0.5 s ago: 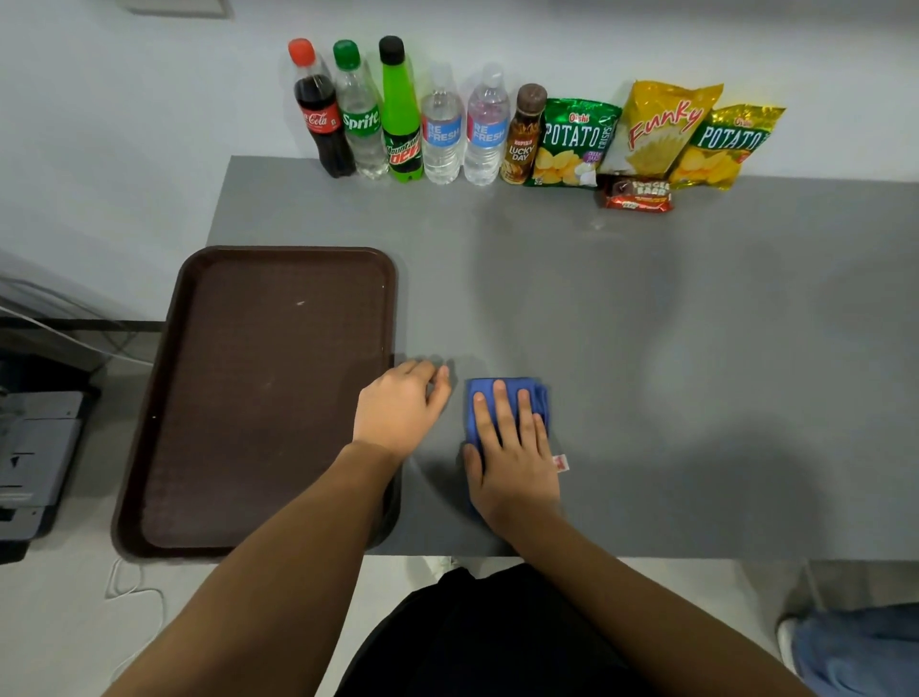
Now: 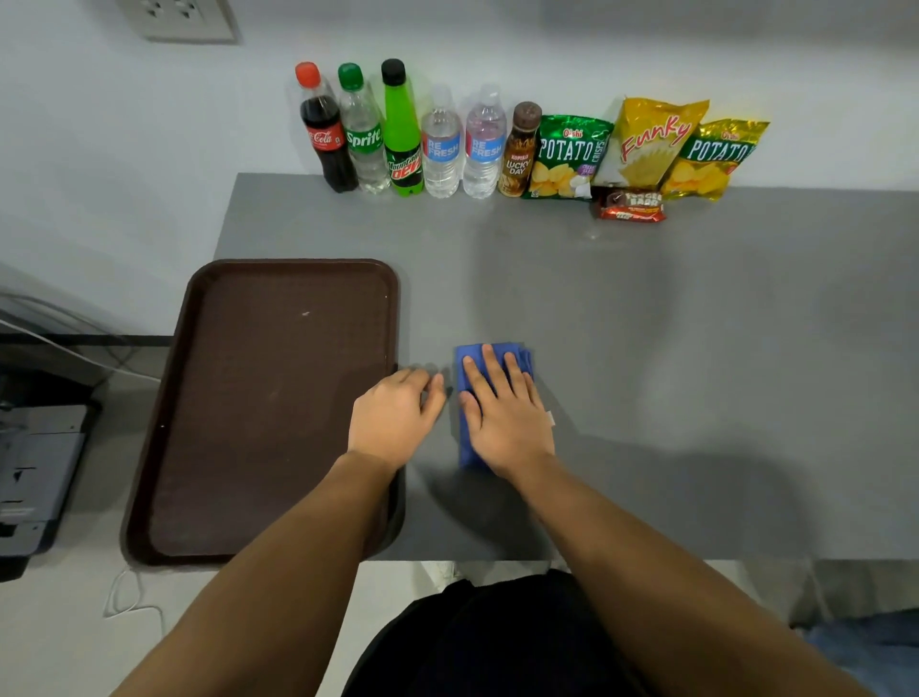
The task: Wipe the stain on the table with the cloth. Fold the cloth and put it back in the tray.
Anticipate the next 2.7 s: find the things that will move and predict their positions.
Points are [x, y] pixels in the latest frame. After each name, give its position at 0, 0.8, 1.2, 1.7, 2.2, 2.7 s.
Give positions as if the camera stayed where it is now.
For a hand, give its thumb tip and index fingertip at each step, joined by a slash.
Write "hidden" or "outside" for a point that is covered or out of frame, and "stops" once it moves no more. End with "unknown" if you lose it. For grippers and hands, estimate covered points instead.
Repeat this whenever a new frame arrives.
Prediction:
folded blue cloth: [497, 405] [501, 410] [504, 397] [408, 440] [302, 511] [305, 512]
left hand: [434, 378]/[423, 401] [452, 396]/[447, 400] [502, 419]/[488, 411] [372, 430]/[373, 429] [280, 492]/[276, 484] [280, 491]/[273, 474]
right hand: [467, 397]/[474, 359] [513, 366]/[512, 355] [526, 366]/[525, 358] [465, 414]/[473, 426] [363, 500]/[363, 506] [375, 500]/[384, 483]

